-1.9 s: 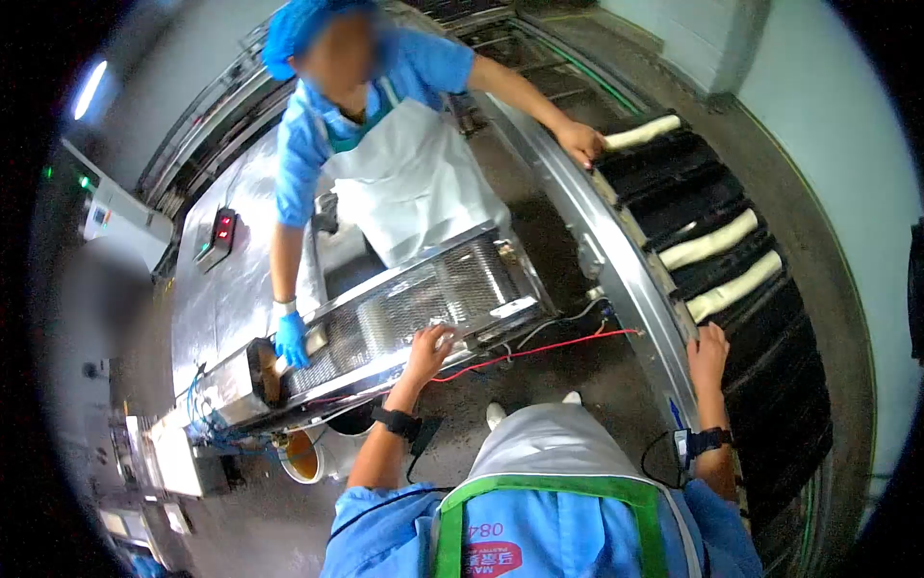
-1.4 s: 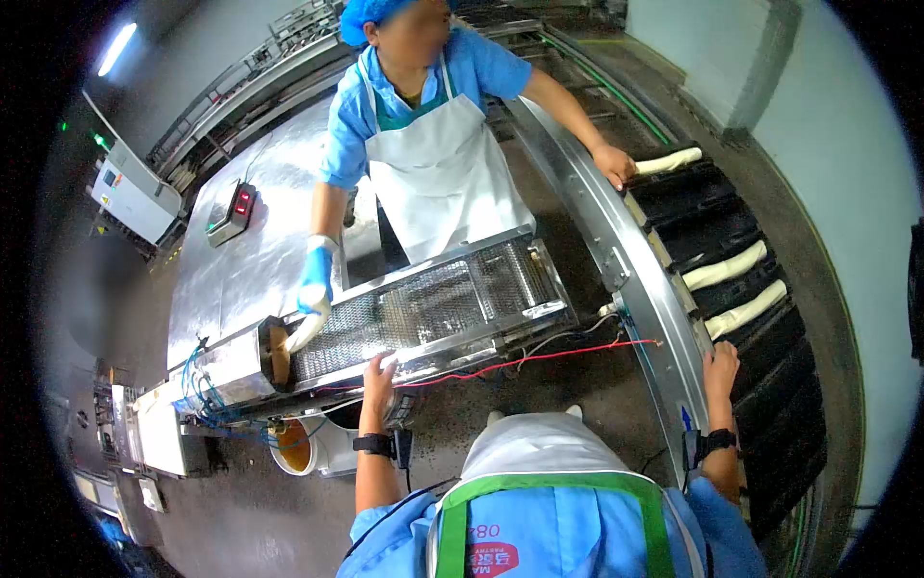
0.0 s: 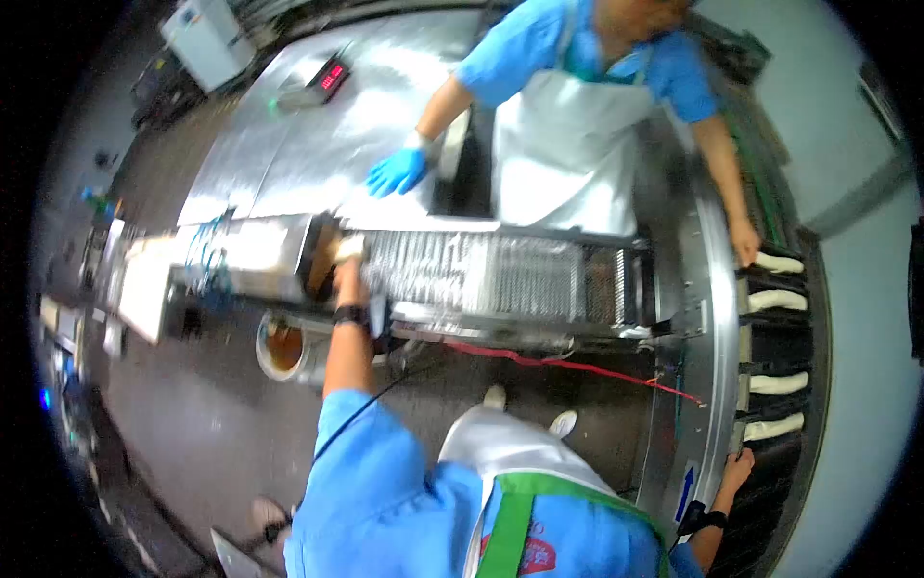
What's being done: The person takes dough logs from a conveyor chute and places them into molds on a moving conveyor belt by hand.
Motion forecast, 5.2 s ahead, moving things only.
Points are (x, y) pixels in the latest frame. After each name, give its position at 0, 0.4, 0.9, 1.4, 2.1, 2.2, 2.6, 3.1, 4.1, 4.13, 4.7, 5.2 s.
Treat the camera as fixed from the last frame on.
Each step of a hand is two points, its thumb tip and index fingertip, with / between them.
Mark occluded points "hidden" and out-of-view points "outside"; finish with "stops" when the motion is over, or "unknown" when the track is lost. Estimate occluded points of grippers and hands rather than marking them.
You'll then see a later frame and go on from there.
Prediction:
pale dough log: (348, 247) (365, 252) (408, 275) (830, 318) (802, 337) stops
pale dough log: hidden hidden hidden hidden hidden hidden hidden hidden hidden hidden (342, 301) (396, 292)
left hand: (352, 254)/(351, 262) (358, 246)/(344, 252) (371, 265)/(380, 263) (817, 307)/(817, 294) (700, 352)/(709, 338) (680, 353)/(687, 337) (614, 344)/(615, 331) (508, 357)/(509, 341) (391, 362)/(383, 341) (392, 362)/(384, 341) (404, 364)/(390, 345) (382, 292)/(383, 280)
right hand: (734, 455)/(745, 449) (728, 455)/(739, 451) (732, 454)/(740, 449) (735, 457)/(742, 452) (734, 455)/(745, 446) (733, 454)/(746, 443) (731, 463)/(754, 453) (707, 480)/(733, 469) (686, 490)/(714, 478) (687, 490)/(715, 479) (688, 499)/(714, 488) (692, 525)/(719, 518)

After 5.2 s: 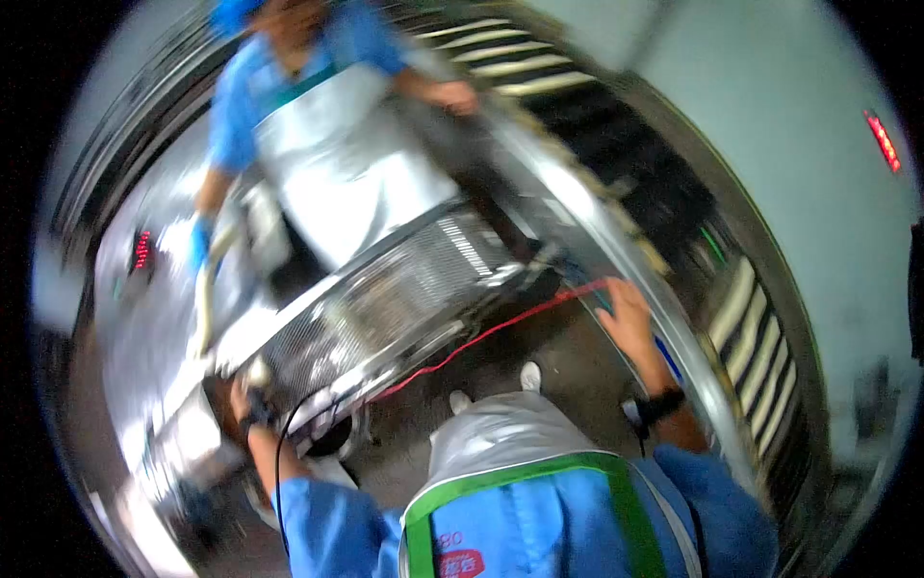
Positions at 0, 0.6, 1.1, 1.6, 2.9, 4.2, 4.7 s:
pale dough log: (257, 373) (268, 414) (495, 184) (775, 122) (707, 224) stops
left hand: (250, 380)/(250, 376) (256, 403)/(263, 393) (434, 232)/(445, 207) (769, 126)/(770, 122) (141, 261)/(124, 248) (271, 406)/(264, 407) (242, 371)/(239, 378)
right hand: (601, 311)/(611, 280) (658, 335)/(673, 305) (676, 259)/(687, 236) (663, 269)/(671, 249) (667, 265)/(674, 252) (679, 272)/(691, 270) (676, 275)/(691, 278)

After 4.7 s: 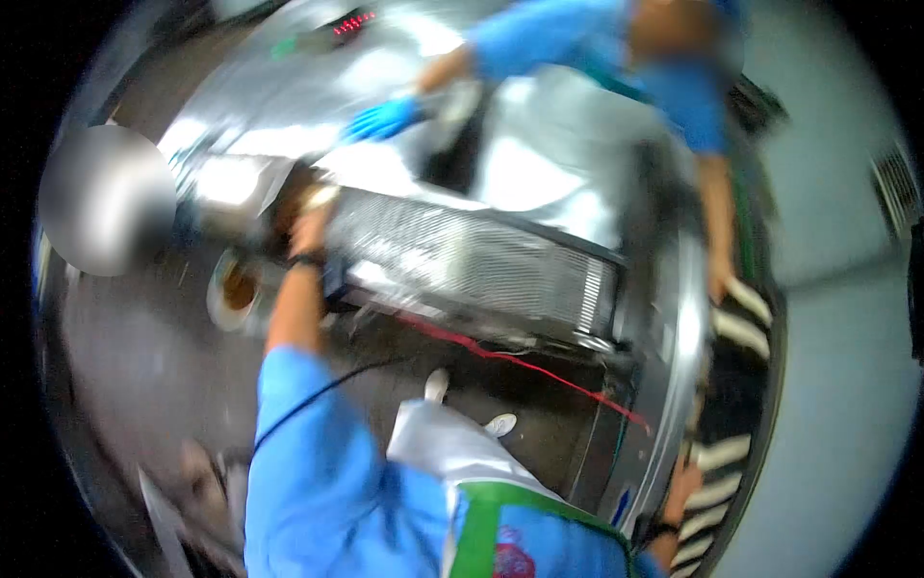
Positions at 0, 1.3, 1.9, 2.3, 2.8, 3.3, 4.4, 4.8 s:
pale dough log: (321, 195) (748, 385) (777, 328) (794, 283) stops
left hand: (354, 194)/(342, 193) (754, 414)/(764, 398) (796, 465)/(820, 455) (704, 465)/(737, 446) (525, 308)/(538, 283) (492, 307)/(507, 298) (384, 265)/(382, 258) (321, 231)/(322, 233)
right hand: (680, 455)/(684, 466) (686, 473)/(697, 467) (688, 470)/(695, 467) (695, 464)/(707, 457) (746, 473)/(754, 463) (735, 492)/(741, 483) (689, 442)/(709, 429) (656, 443)/(679, 428)

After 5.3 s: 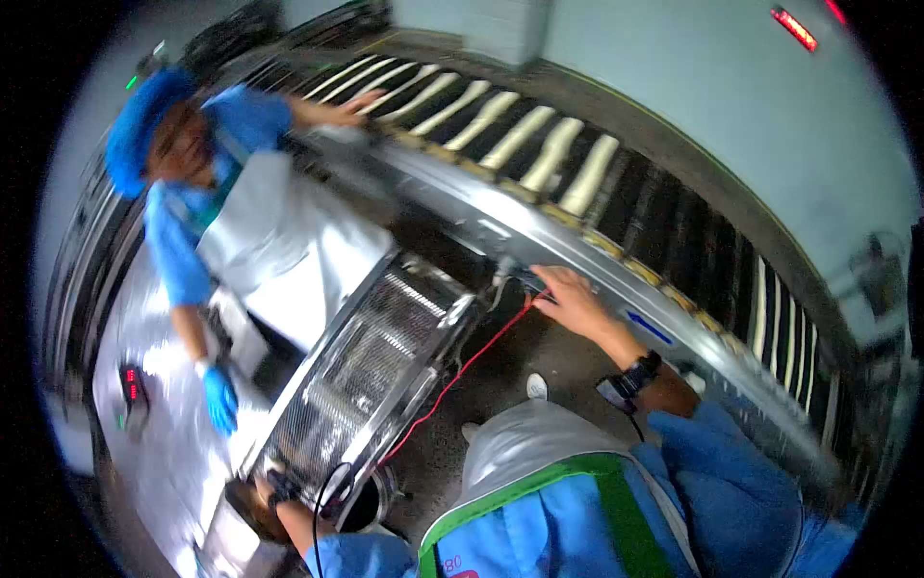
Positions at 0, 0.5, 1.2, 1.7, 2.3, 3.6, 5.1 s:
pale dough log: (264, 487) (303, 508) (709, 216) (706, 226) (700, 209) stops
left hand: (256, 475)/(258, 470) (285, 460)/(287, 450) (723, 233)/(711, 204) (693, 271)/(692, 262) (677, 281)/(677, 267) (407, 495)/(378, 493) (308, 419)/(303, 416)
right hand: (553, 317)/(551, 280) (646, 311)/(649, 277) (749, 339)/(758, 314) (742, 337)/(743, 318) (711, 300)/(715, 289) (729, 308)/(732, 301) (723, 287)/(731, 290)

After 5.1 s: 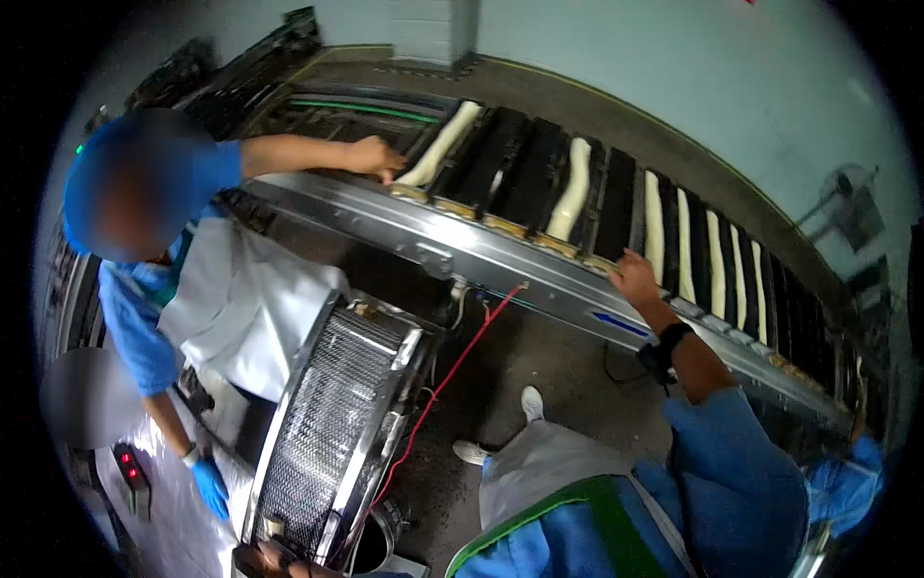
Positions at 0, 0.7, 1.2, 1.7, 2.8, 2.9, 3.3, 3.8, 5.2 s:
pale dough log: (271, 546) (545, 251) (660, 204) (648, 186) (603, 173) stops
left hand: (235, 481)/(232, 475) (486, 322)/(443, 267) (629, 255)/(631, 239) (630, 230)/(629, 211) (470, 449)/(465, 433) (439, 484)/(432, 470) (360, 532)/(344, 522) (296, 549)/(300, 556) outside
right hand: (614, 279)/(625, 279) (633, 293)/(636, 283) (634, 291)/(638, 277) (639, 282)/(636, 272) (624, 266)/(635, 260) (614, 261)/(628, 254) (615, 279)/(624, 270) (621, 272)/(632, 258) (572, 263)/(579, 251)

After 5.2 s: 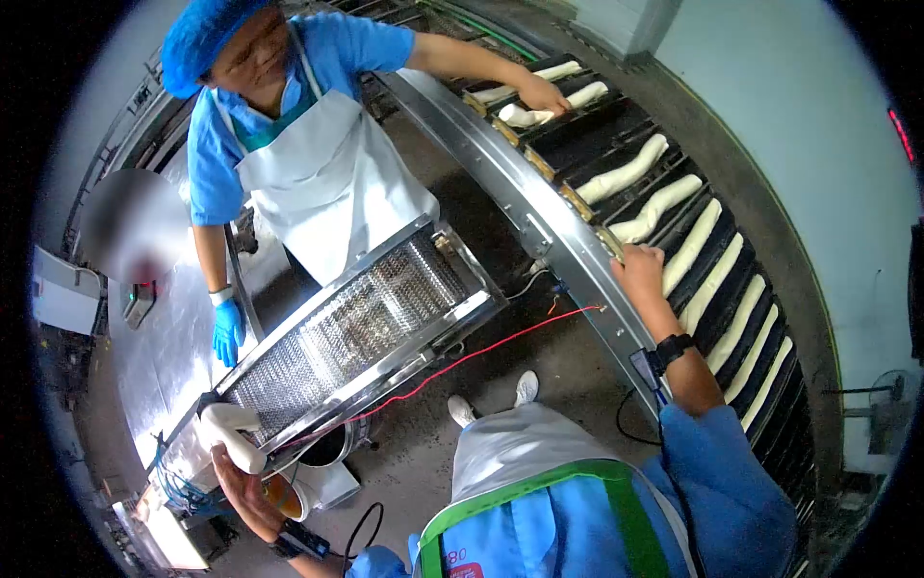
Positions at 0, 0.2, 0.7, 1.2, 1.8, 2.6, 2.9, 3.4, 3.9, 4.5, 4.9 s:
pale dough log: (228, 429) (263, 323) (668, 53) (675, 39) (625, 102) (625, 102) (625, 102) (625, 102) (625, 102) hidden hidden
pale dough log: hidden hidden hidden hidden hidden (324, 520) (324, 520) (330, 484) (804, 560) (843, 450) (826, 432)
left hand: (228, 464)/(219, 439) (250, 376)/(256, 351) (645, 46)/(646, 49) (646, 41)/(651, 32) (571, 147)/(572, 139) (405, 415)/(393, 393) (333, 460)/(327, 457) (308, 445)/(297, 437) (744, 515)/(739, 464) (781, 459)/(787, 443) (770, 428)/(777, 410)
right hand: (614, 262)/(624, 255) (618, 261)/(626, 254) (618, 257)/(627, 252) (622, 255)/(626, 249) (629, 241)/(629, 231) (737, 453)/(756, 436) (719, 434)/(735, 416) (705, 470)/(727, 448) (765, 494)/(783, 481) (778, 515)/(793, 503) (775, 520)/(787, 507)

